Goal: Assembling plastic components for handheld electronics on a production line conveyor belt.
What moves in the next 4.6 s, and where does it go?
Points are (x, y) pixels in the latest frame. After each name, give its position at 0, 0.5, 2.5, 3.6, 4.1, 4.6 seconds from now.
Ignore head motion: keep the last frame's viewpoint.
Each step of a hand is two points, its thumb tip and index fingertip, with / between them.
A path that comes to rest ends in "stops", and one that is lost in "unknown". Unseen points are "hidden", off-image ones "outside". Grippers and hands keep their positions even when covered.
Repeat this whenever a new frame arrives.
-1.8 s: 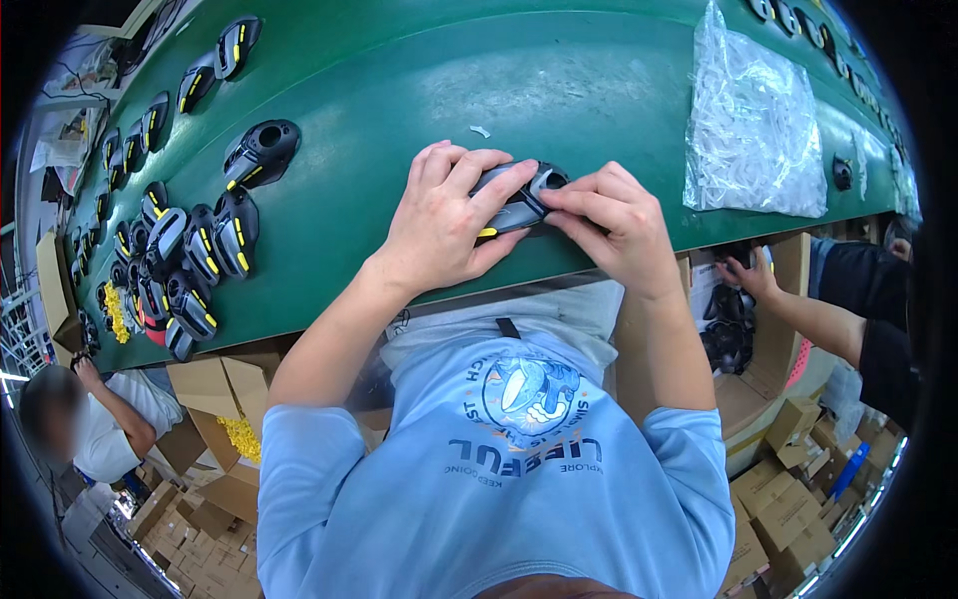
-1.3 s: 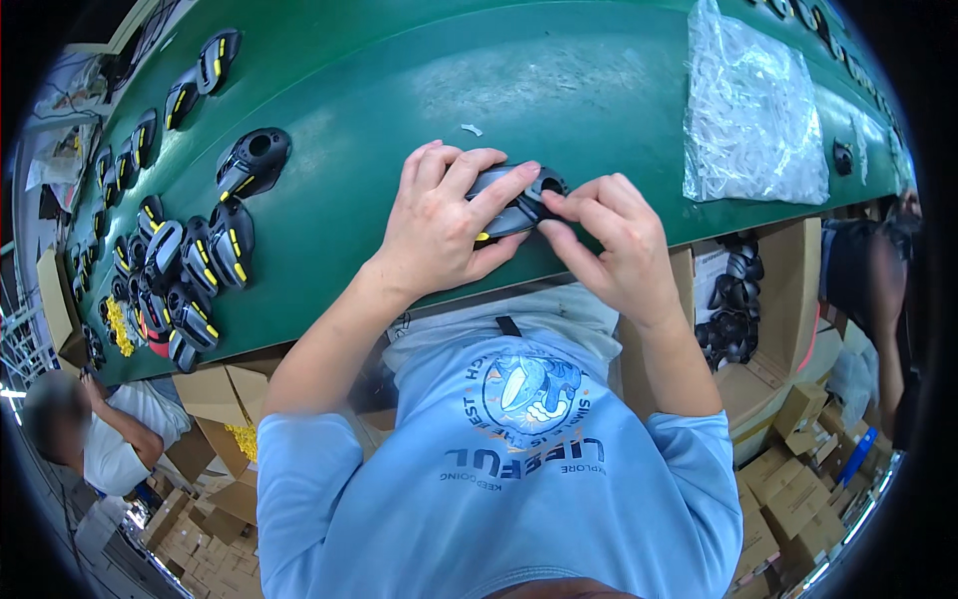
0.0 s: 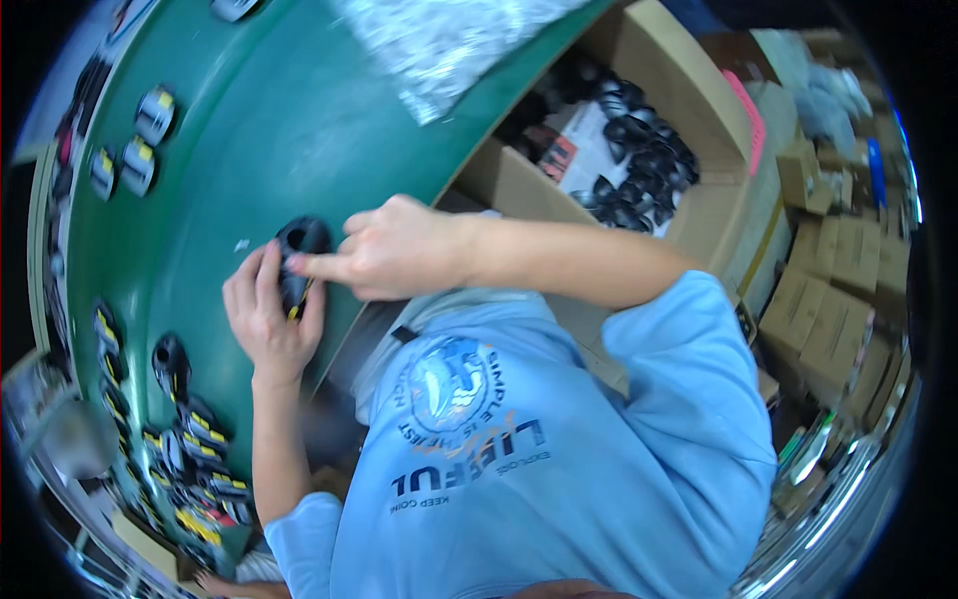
black and grey mouse shell with yellow buttons: (299, 262) (287, 271) (328, 247) (286, 246) (112, 314) (112, 314)
black and grey mouse shell with yellow buttons: (138, 165) (138, 165) (138, 165) (138, 165) (122, 202) (327, 279)
grey curved palm cover: hidden hidden (352, 217) (303, 226) (110, 288) (110, 288)
left hand: (309, 277)/(276, 239) (299, 281)/(262, 241) (347, 269)/(283, 215) (303, 259)/(260, 227) (133, 183)/(114, 214) (329, 307)/(295, 254)
right hand: (359, 277)/(305, 266) (530, 151)/(539, 145) (373, 235)/(326, 212) (363, 231)/(320, 189) (363, 229)/(332, 199) outside

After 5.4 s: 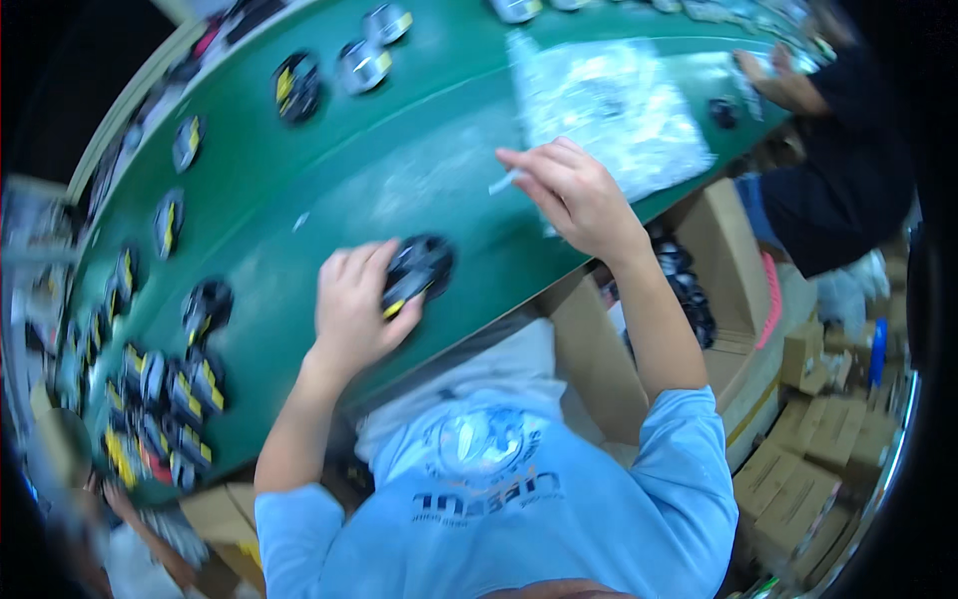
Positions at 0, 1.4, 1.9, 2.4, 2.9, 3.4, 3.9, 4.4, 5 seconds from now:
black and grey mouse shell with yellow buttons: (412, 274) (429, 270) (433, 271) (417, 270) (434, 269) (432, 271) stops
grey curved palm cover: hidden hidden hidden hidden hidden hidden (468, 261) (431, 261) (450, 267)
small translucent plastic strip: (504, 183) (503, 200) (484, 221) (442, 265) hidden hidden hidden hidden hidden
left hand: (409, 295)/(395, 241) (462, 288)/(447, 233) (466, 292)/(454, 240) (436, 299)/(436, 244) (402, 288)/(402, 240) (398, 289)/(400, 238) (432, 294)/(429, 231) (446, 302)/(434, 226) (443, 304)/(431, 224)
right hand: (520, 177)/(502, 153) (516, 216)/(511, 208) (500, 227)/(500, 225) (457, 270)/(458, 258) (466, 318)/(456, 280) (603, 281)/(619, 285) (491, 264)/(479, 234) (478, 280)/(463, 228) (487, 288)/(466, 239)

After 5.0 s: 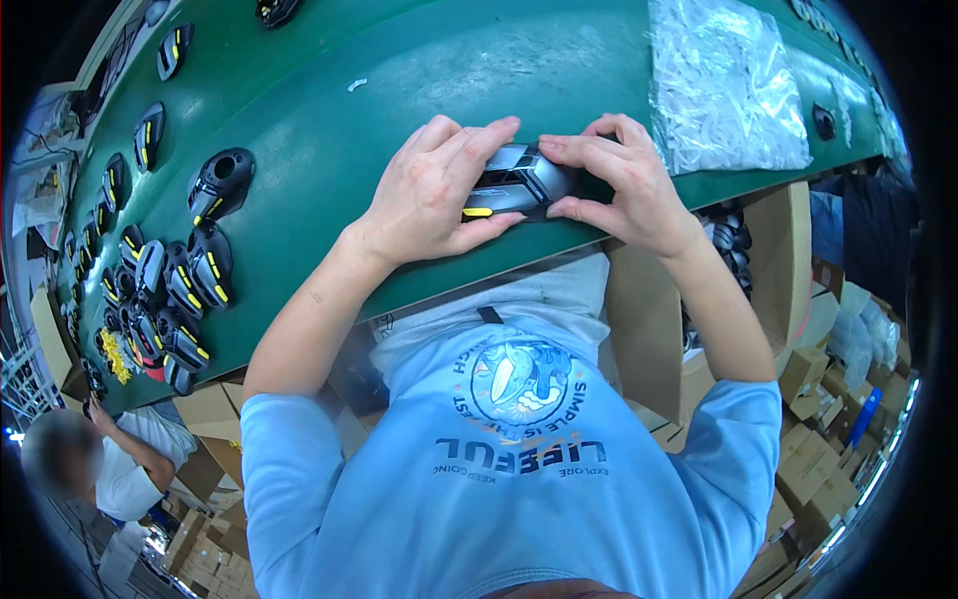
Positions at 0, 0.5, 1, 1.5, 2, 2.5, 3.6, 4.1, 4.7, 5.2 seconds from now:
black and grey mouse shell with yellow buttons: (516, 183) (491, 180) (517, 169) (503, 191) (475, 165) (376, 102) (126, 167) stops
black and grey mouse shell with yellow buttons: (277, 9) (277, 9) (277, 9) (277, 9) (277, 9) (277, 9) (502, 165) (500, 170) (500, 180) (490, 164)
grey curved palm cover: (551, 177) (551, 172) (552, 167) (537, 182) (476, 132) (405, 83) (124, 133) hidden hidden hidden
left hand: (505, 215)/(519, 120) (642, 124)/(585, 214) (507, 204)/(503, 127) (513, 222)/(511, 144) (602, 109)/(572, 183) (397, 149)/(387, 94) (448, 161)/(424, 87) (487, 200)/(481, 126) (514, 203)/(511, 130) (505, 198)/(500, 117)
right hand: (560, 209)/(551, 147) (550, 197)/(560, 146) (547, 202)/(530, 145) (547, 218)/(529, 168) (518, 203)/(520, 133) (528, 215)/(534, 139) (729, 60)/(729, 53) (747, 41)/(749, 35) (764, 57)/(756, 50) (547, 165)/(539, 129)

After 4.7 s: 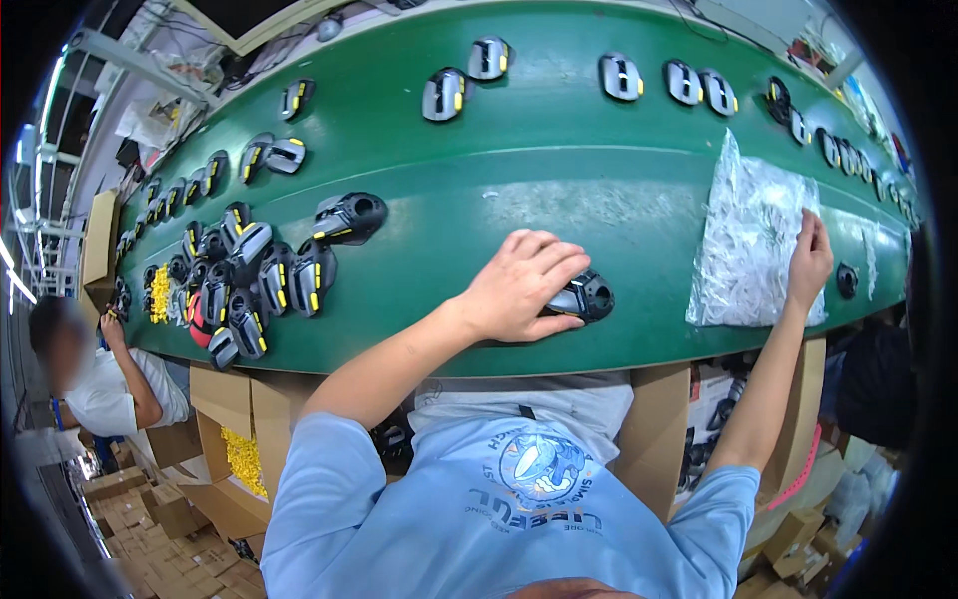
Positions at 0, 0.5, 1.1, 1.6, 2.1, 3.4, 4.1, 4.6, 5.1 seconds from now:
grey curved palm cover: hidden hidden hidden hidden hidden (603, 256) (608, 285) (594, 291) (587, 289)
small translucent plastic strip: hidden (604, 271) (580, 282) (578, 290) hidden hidden hidden hidden hidden
left hand: (572, 319)/(585, 260) (566, 313)/(580, 248) (568, 310)/(588, 243) (566, 308)/(588, 258) (560, 297)/(579, 255) (567, 302)/(579, 235) (561, 306)/(589, 235) (566, 302)/(590, 239) (621, 298)/(611, 291)
right hand: (797, 212)/(793, 206) (605, 294)/(606, 265) (577, 293)/(586, 277) (587, 309)/(585, 288) (565, 332)/(572, 290) (622, 271)/(631, 263) (603, 302)/(612, 254) (586, 318)/(591, 268) (586, 316)/(597, 268)

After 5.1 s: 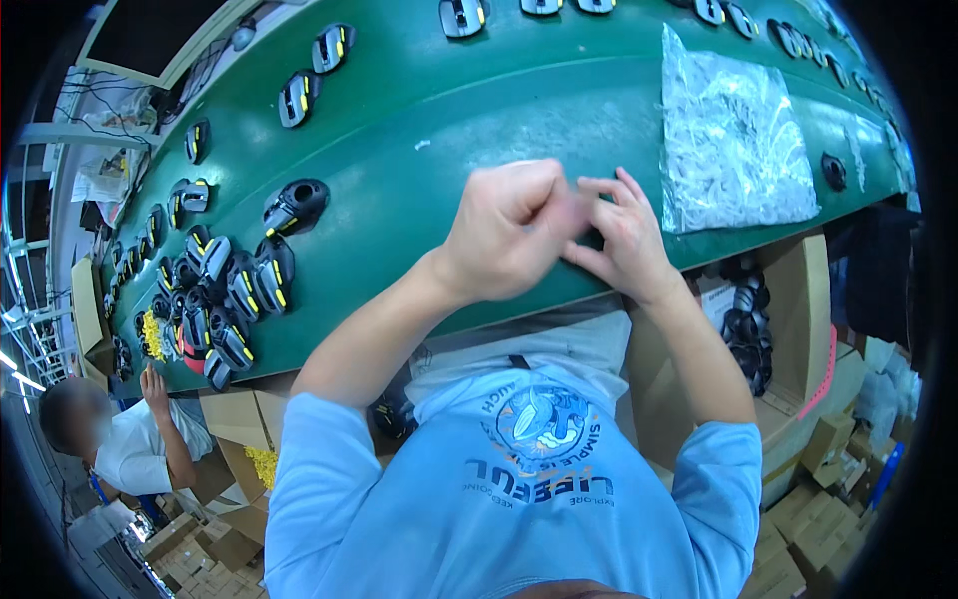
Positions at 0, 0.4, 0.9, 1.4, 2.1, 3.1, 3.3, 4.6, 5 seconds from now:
black and grey mouse shell with yellow buttons: (554, 219) (521, 218) (512, 221) (524, 214) (308, 92) stops
black and grey mouse shell with yellow buttons: (296, 99) (296, 99) (296, 99) (296, 99) (296, 99) (529, 203) (545, 221) (541, 209) (544, 220)
grey curved palm cover: (552, 216) (550, 216) (542, 219) (537, 211) (320, 77) stops
small translucent plastic strip: hidden hidden hidden hidden hidden hidden hidden (536, 259) (554, 215)
left hand: (580, 216)/(571, 212) (522, 241)/(525, 182) (515, 250)/(512, 199) (551, 161)/(551, 202) (542, 32)/outside (498, 235)/(514, 180) (526, 247)/(543, 195) (546, 287)/(521, 265) (545, 252)/(556, 185)
right hand: (559, 246)/(558, 193) (546, 238)/(535, 190) (552, 247)/(536, 202) (545, 236)/(549, 181) (576, 271)/(569, 243) (702, 89)/(708, 81) (701, 88)/(708, 80) (554, 260)/(552, 246) (571, 223)/(576, 217)

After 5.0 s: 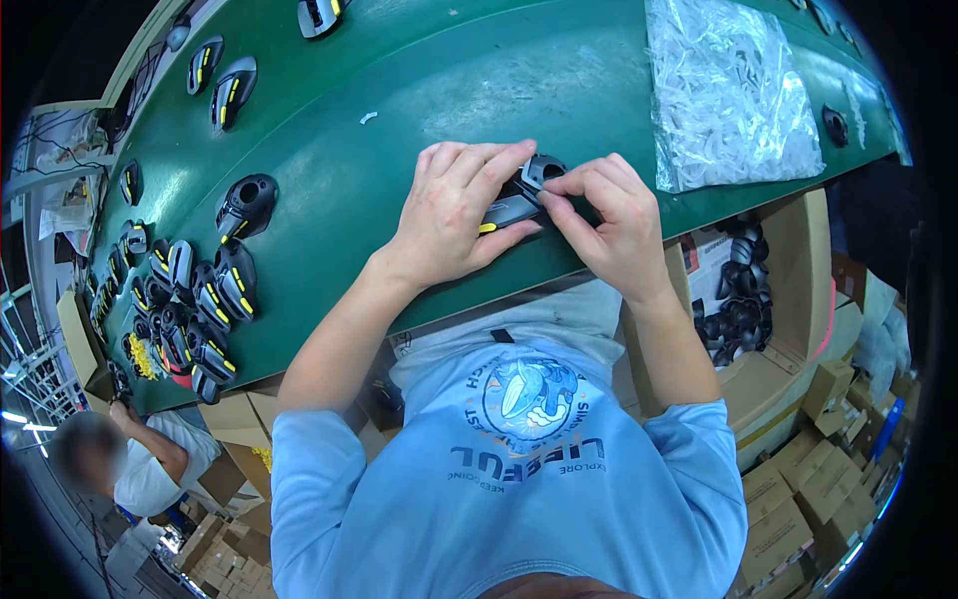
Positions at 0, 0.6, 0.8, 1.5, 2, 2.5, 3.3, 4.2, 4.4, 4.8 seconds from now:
black and grey mouse shell with yellow buttons: (519, 193) (521, 192) (535, 192) (479, 191) (486, 192) (522, 187) (524, 186) (527, 182) (515, 189) (515, 178)
grey curved palm cover: hidden hidden hidden hidden (717, 227) (557, 160) (582, 152) (558, 175) (542, 180) (544, 167)
left hand: (524, 226)/(531, 151) (514, 216)/(526, 157) (524, 214)/(538, 154) (474, 202)/(487, 145) (476, 208)/(488, 148) (526, 210)/(520, 137) (535, 221)/(520, 123) (524, 215)/(526, 122) (529, 190)/(509, 137) (450, 94)/(481, 152)
right hand: (551, 194)/(557, 187) (547, 223)/(541, 194) (561, 236)/(547, 196) (677, 227)/(680, 214) (709, 244)/(728, 211) (577, 173)/(584, 142) (570, 187)/(566, 111) (563, 202)/(548, 145) (554, 209)/(538, 151) (552, 202)/(542, 138)

